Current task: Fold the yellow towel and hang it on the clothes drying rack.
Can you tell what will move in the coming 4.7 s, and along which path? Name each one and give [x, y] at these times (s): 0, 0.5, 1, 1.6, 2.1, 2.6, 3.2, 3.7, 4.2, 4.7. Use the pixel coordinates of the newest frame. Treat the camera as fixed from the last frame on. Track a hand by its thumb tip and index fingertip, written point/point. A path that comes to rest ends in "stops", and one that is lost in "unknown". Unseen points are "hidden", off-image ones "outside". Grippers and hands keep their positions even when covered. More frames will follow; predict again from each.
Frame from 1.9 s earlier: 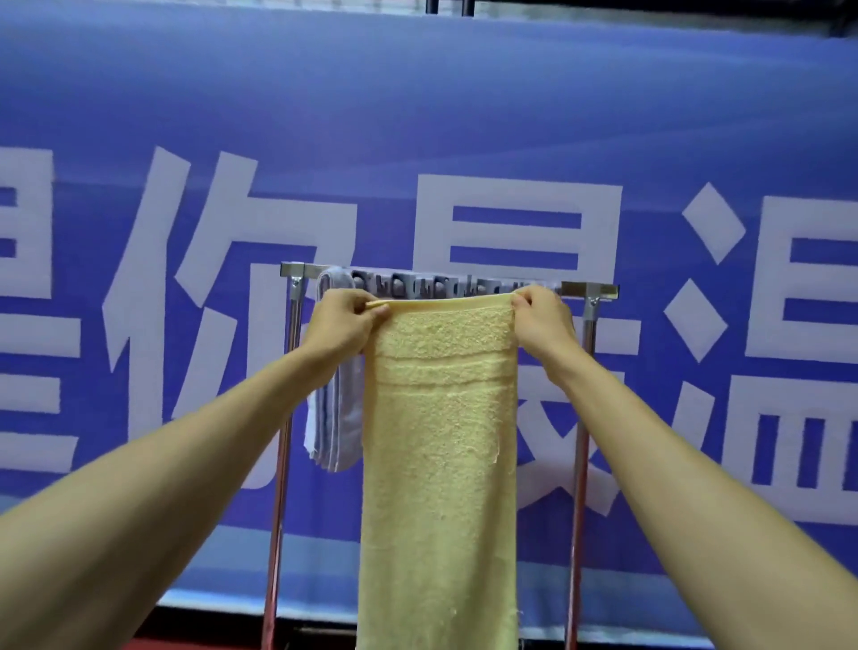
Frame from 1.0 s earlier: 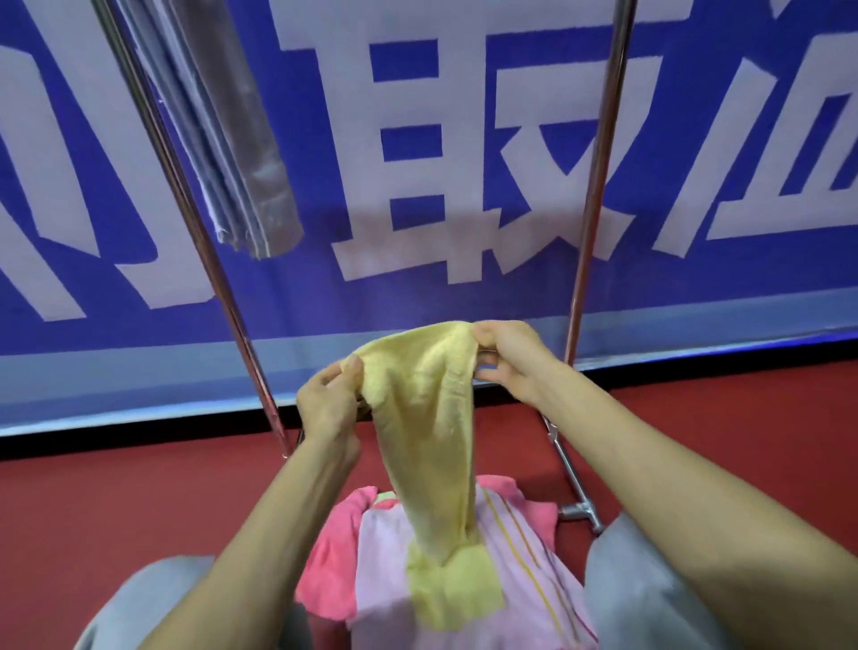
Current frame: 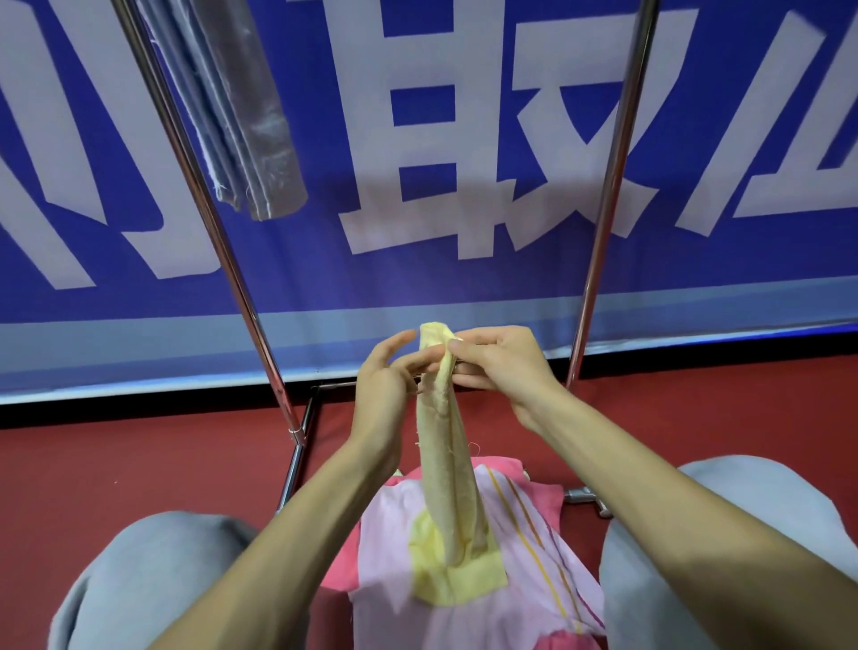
yellow towel: [448, 462] [461, 470] [461, 467] [445, 476] [443, 439] [411, 249] [461, 251] [445, 373] [450, 430] [466, 435]
left hand: [419, 380]/[423, 334] [415, 389]/[415, 309] [434, 345]/[432, 359] [441, 357]/[445, 358] [426, 262]/[416, 282] outside outside [356, 168]/[371, 166] [381, 298]/[389, 329] [450, 370]/[457, 372]
right hand: [448, 346]/[442, 346] [470, 348]/[459, 347] [483, 328]/[467, 325] [467, 352]/[462, 353] [463, 240]/[457, 240] outside outside [460, 261]/[444, 266] [439, 326]/[438, 319] [481, 307]/[483, 307]

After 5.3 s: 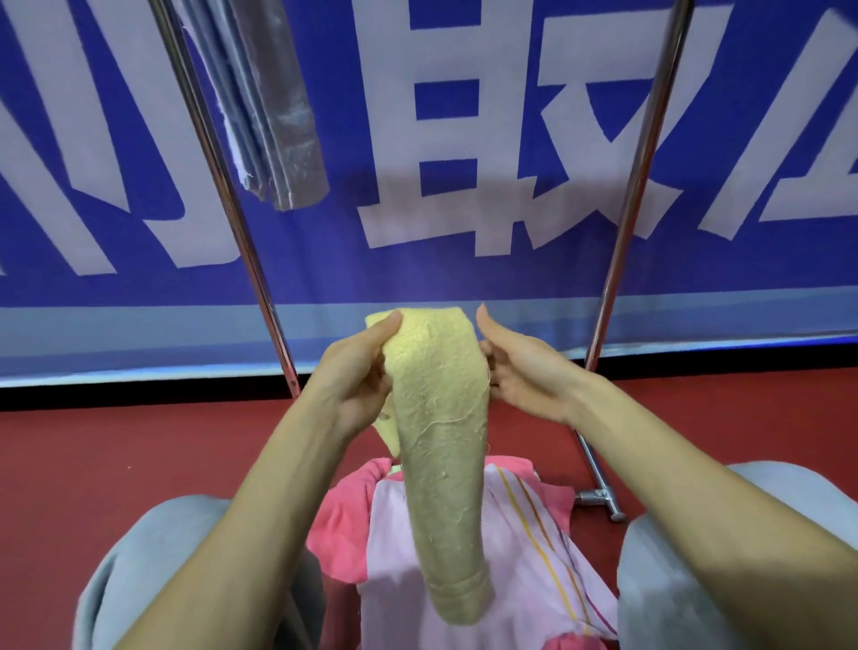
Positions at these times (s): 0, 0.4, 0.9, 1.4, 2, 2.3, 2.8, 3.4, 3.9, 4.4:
yellow towel: [441, 436] [440, 421] [476, 400] [489, 414] [417, 412] [450, 408] [482, 393] [442, 343] [432, 28] outside
left hand: [406, 319]/[407, 327] [394, 322]/[397, 330] [450, 330]/[462, 339] [461, 334]/[473, 332] [392, 316]/[401, 330] [421, 322]/[421, 334] [453, 337]/[463, 332] [466, 245]/[464, 266] outside outside
right hand: [473, 313]/[450, 363] [453, 365]/[442, 363] [478, 316]/[464, 309] [507, 294]/[492, 306] [447, 373]/[436, 368] [464, 325]/[454, 323] [500, 323]/[491, 305] [487, 225]/[474, 243] outside outside

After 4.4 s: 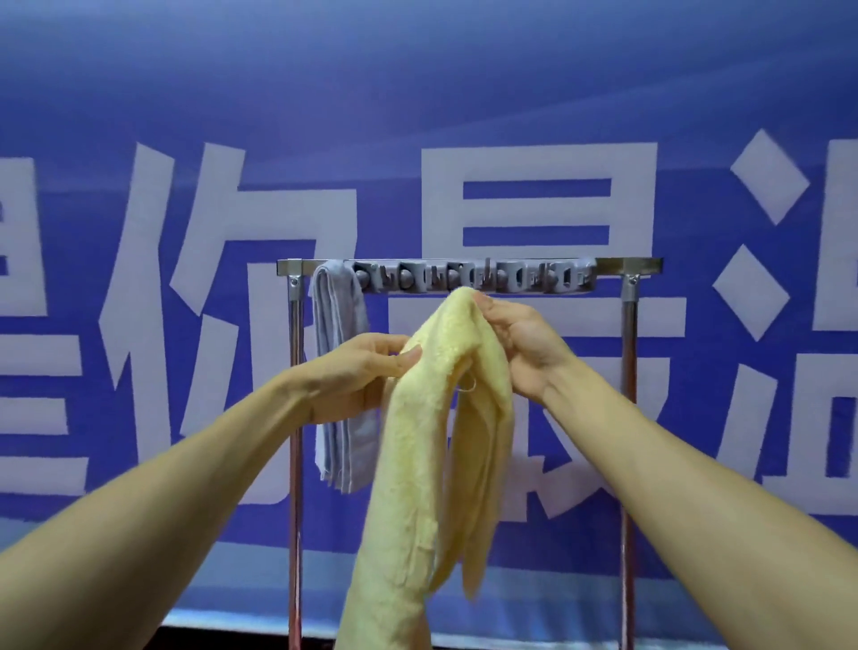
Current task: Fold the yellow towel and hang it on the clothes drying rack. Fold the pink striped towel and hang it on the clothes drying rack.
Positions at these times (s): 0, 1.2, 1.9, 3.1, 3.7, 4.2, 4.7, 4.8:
yellow towel: [429, 436] [382, 371] [385, 468] stops
left hand: [429, 354]/[444, 374] [380, 299]/[376, 306] [397, 412]/[412, 406] outside outside outside outside/[438, 606] outside/[451, 636]
right hand: [471, 297]/[459, 303] [403, 282]/[404, 303] [447, 402]/[440, 391] outside outside outside [456, 616]/[451, 615] [459, 626]/[453, 627]

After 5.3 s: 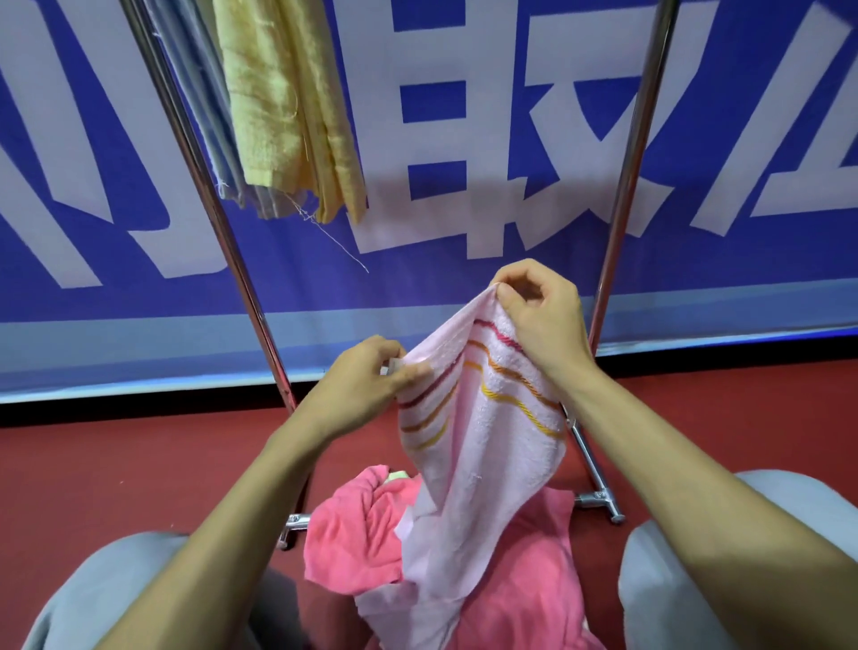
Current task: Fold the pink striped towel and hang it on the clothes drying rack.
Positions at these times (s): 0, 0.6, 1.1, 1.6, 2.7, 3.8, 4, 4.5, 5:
light pink striped towel: [472, 462] [429, 472] [395, 471] [432, 491] [442, 508] [466, 474] [468, 479] [452, 488] [432, 346]
left hand: [431, 359]/[405, 380] [369, 313]/[384, 333] [310, 321]/[316, 330] [415, 379]/[437, 382] [426, 376]/[424, 360] [419, 365]/[395, 374] [419, 352]/[401, 365] [404, 356]/[398, 338] [320, 84]/[329, 87]
right hand: [504, 292]/[491, 288] [480, 354]/[485, 352] [484, 387]/[493, 390] [450, 359]/[446, 365] [451, 368]/[449, 368] [523, 309]/[518, 307] [528, 311]/[523, 310] [523, 317]/[518, 320] [539, 51]/[527, 48]

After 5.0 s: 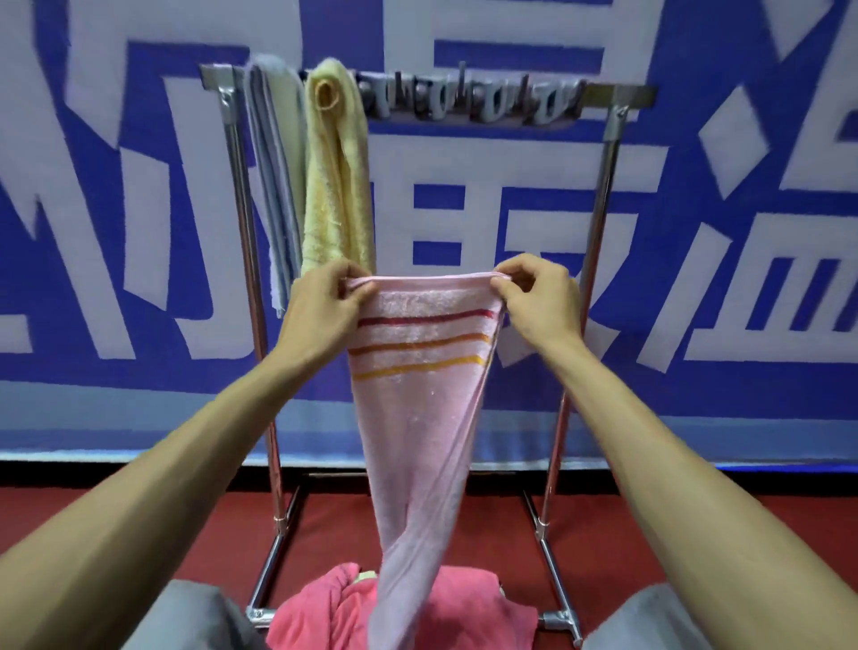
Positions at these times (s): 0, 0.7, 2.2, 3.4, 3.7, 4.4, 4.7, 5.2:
light pink striped towel: [420, 449] [436, 335] [436, 578] [431, 581] [432, 581] [430, 491] [446, 382] [463, 363]
left hand: [370, 280]/[374, 280] [341, 60]/[365, 52] [419, 454]/[427, 459] [433, 474]/[425, 475] [429, 457]/[417, 463] [421, 316]/[418, 331] [438, 177]/[440, 198] [459, 125]/[462, 156]
right hand: [499, 274]/[492, 271] [541, 36]/[528, 59] [445, 445]/[438, 449] [450, 454]/[440, 455] [443, 460]/[442, 456] [453, 311]/[448, 304] [489, 155]/[482, 153] [507, 125]/[504, 132]

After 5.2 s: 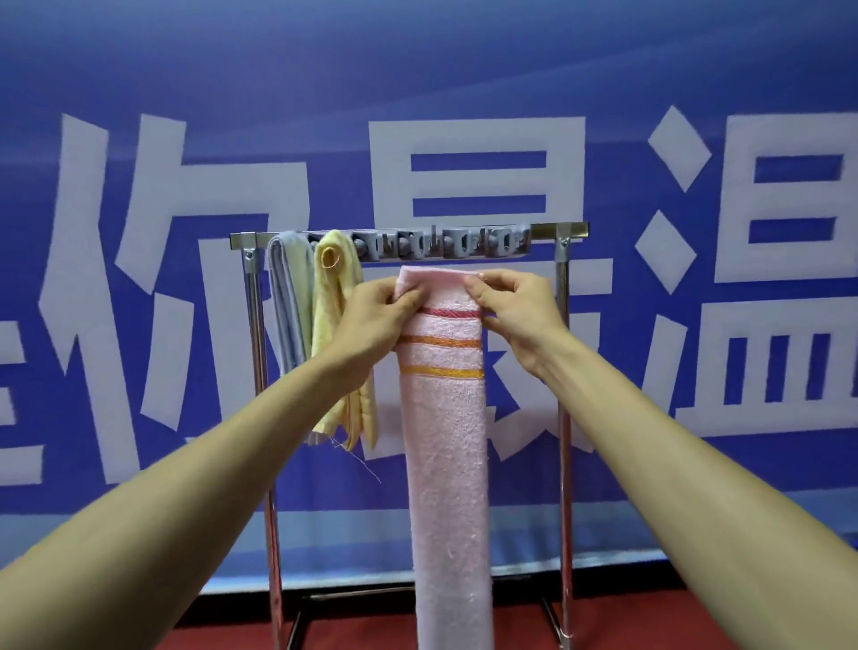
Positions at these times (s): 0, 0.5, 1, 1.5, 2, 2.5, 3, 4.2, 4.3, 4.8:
light pink striped towel: [448, 469] [441, 506] [419, 575] [434, 611] outside [402, 649] [432, 626] [416, 637] [436, 640] [446, 639]
left hand: [427, 285]/[431, 304] [402, 328]/[404, 335] [372, 439]/[385, 440] [419, 532]/[425, 539] [426, 552]/[436, 565] [376, 542]/[374, 547] [381, 530]/[379, 541] [392, 541]/[403, 560] [405, 547]/[419, 574] [437, 566]/[443, 561]
right hand: [463, 280]/[462, 282] [454, 343]/[430, 383] [423, 469]/[418, 467] [444, 518]/[441, 518] [459, 527]/[454, 543] [416, 580]/[416, 604] [429, 548]/[424, 549] [432, 547]/[427, 539] [440, 544]/[436, 534] [472, 572]/[468, 547]

